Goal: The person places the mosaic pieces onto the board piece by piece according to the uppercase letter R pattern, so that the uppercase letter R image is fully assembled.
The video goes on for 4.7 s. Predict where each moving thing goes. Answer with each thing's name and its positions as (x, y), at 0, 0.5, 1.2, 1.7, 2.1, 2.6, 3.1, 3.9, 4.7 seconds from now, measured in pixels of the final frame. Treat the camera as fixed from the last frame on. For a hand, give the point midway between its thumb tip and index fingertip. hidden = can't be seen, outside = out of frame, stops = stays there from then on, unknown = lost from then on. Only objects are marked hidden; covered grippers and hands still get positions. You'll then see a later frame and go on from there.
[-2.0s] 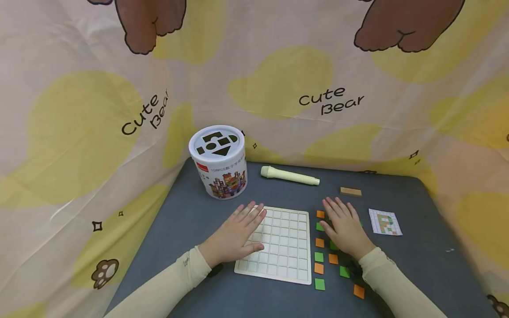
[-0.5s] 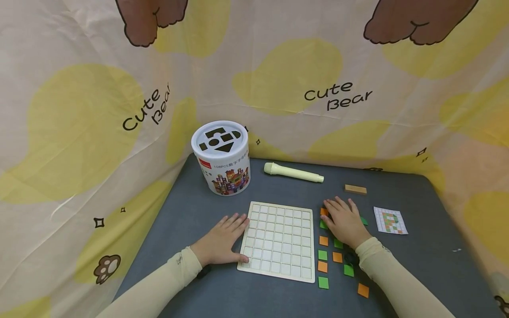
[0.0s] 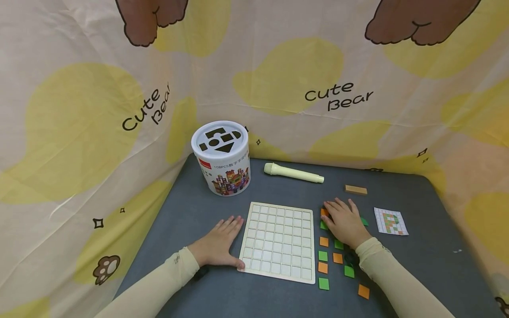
orange square tile: (324, 212) (324, 212) (324, 212) (324, 213) (324, 213) (323, 213) (314, 212) (292, 212) (274, 217)
right hand: (321, 212) (321, 212) (321, 214) (321, 215) (321, 215) (320, 214) (311, 212) (288, 214) (269, 218)

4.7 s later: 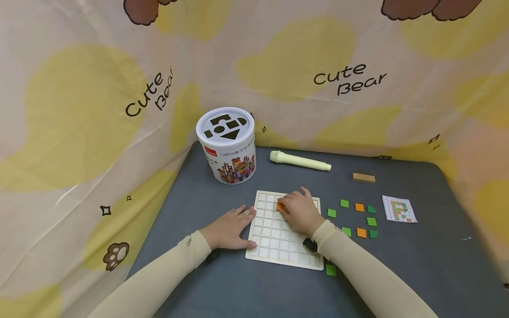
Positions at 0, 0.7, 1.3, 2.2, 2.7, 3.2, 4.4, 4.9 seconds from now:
right hand: (275, 207) (273, 207) (274, 208) (296, 204) (315, 205) (333, 205) stops

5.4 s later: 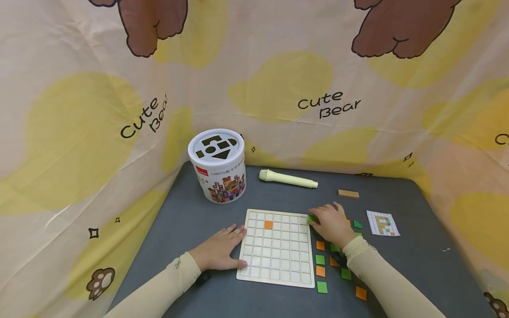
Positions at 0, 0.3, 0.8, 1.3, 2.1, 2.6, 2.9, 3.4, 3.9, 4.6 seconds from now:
light green square tile: (311, 219) (299, 221) (283, 223) (276, 225) stops
right hand: (307, 219) (294, 222) (279, 224) (271, 226) (273, 225) (283, 223) (293, 221) (311, 221) (329, 221) (337, 221)

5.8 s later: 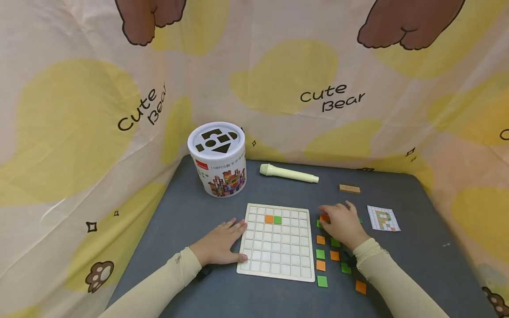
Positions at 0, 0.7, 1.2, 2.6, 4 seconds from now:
orange square tile: (325, 217) (294, 219) (287, 220) stops
right hand: (318, 216) (286, 220) (280, 221) (299, 214) (350, 217)

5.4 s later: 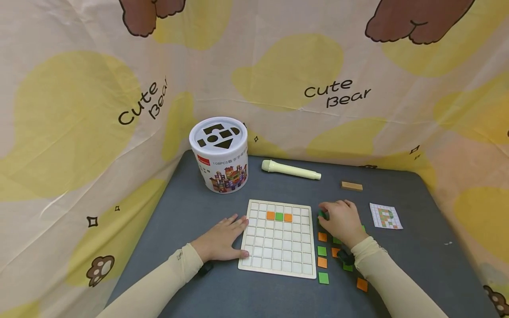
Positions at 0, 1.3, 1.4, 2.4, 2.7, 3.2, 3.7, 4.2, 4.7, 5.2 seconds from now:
dark green quarter-circle tile: (324, 214) (296, 218) stops
light green square tile: (363, 228) (363, 228) (363, 228) (363, 228) (362, 227) (359, 227) (361, 228) (360, 227) (344, 221) (314, 219)
right hand: (317, 214) (290, 219) (290, 219) (313, 216) (330, 218) (347, 223) (353, 227) (355, 226) (339, 220) (309, 218)

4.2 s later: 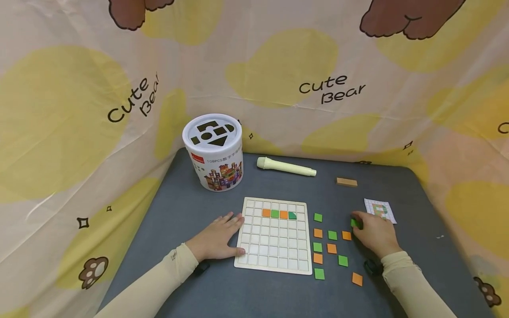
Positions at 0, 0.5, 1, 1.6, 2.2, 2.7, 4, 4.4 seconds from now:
light green square tile: (355, 223) (339, 218) (310, 216) (277, 218) (266, 221) stops
right hand: (350, 222) (335, 217) (305, 215) (271, 218) (261, 221) (260, 222) (288, 218) (312, 224)

